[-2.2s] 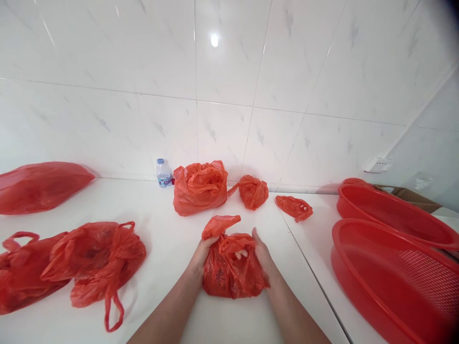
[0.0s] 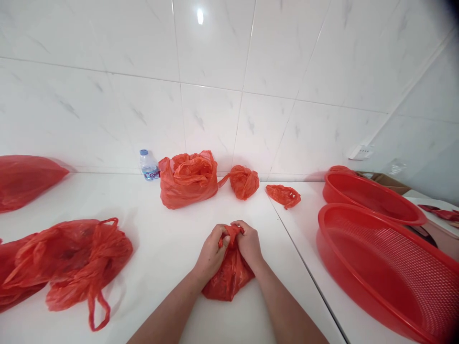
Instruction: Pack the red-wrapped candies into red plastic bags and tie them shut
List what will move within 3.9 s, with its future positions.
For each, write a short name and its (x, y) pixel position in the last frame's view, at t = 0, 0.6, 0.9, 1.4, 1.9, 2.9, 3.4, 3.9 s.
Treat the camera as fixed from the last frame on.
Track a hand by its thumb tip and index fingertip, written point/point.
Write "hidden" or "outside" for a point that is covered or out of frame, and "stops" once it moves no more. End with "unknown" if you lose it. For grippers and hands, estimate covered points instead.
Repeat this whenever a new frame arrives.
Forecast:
filled red plastic bag: (229, 268) (229, 264) (230, 262) (235, 241) (232, 258) (58, 256) (60, 250) (78, 246)
left hand: (228, 236)/(231, 238) (222, 241)/(223, 240) (221, 234)/(226, 238) (200, 227)/(204, 231) (239, 252)/(233, 224) (101, 253)/(90, 228) (119, 249)/(115, 235) (229, 249)/(224, 232)
right hand: (238, 233)/(230, 227) (234, 231)/(228, 223) (244, 223)/(246, 219) (265, 220)/(272, 219) (235, 229)/(233, 230) (240, 227)/(239, 224) (243, 222)/(239, 222) (281, 208)/(291, 200)

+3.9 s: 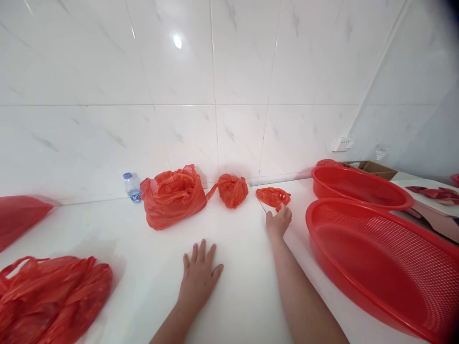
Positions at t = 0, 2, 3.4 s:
thin red plastic bag: (273, 198) (224, 235) (224, 251)
left hand: (220, 265)/(215, 247) (200, 241)/(197, 244) (197, 255)/(199, 253)
right hand: (271, 212)/(280, 203) (238, 231)/(242, 235) (247, 225)/(250, 227)

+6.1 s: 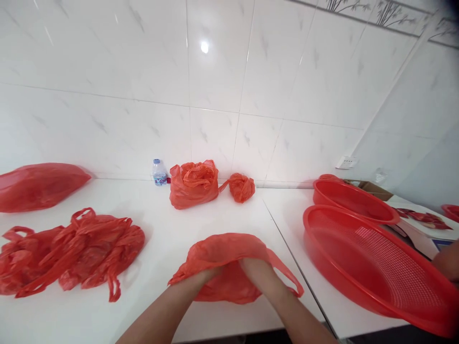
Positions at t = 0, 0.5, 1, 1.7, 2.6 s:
thin red plastic bag: (226, 251) (228, 255) (228, 248) (228, 246) (226, 237)

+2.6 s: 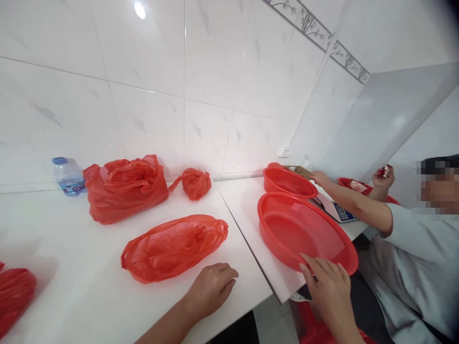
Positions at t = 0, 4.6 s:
red perforated plastic basket: (305, 233) (238, 184)
right hand: (302, 266)/(303, 255) (280, 205)/(281, 192)

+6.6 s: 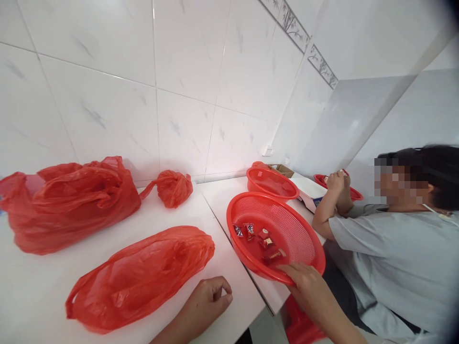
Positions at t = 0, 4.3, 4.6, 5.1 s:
thin red plastic bag: (141, 278) (156, 274) (152, 279) (152, 273)
handful of red-wrapped candies: (261, 242) (210, 243) (152, 279) (166, 249)
left hand: (228, 297)/(230, 300) (69, 313)/(52, 302) (75, 313)/(71, 296) (73, 317)/(81, 313)
right hand: (294, 279)/(276, 270) (208, 246)/(199, 236) (138, 292)/(140, 275) (162, 248)/(171, 226)

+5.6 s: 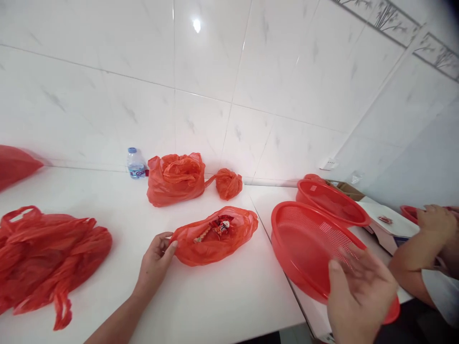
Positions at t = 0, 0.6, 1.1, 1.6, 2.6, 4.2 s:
left hand: (177, 242)/(175, 236) (170, 242)/(168, 239) (165, 250)/(166, 240) (179, 256)/(175, 246) (176, 269)/(173, 255) (179, 274)/(174, 245)
right hand: (319, 261)/(336, 244) (271, 306)/(266, 294) (273, 308)/(264, 301) (280, 309)/(268, 300) (274, 315)/(264, 302) (279, 334)/(284, 300)

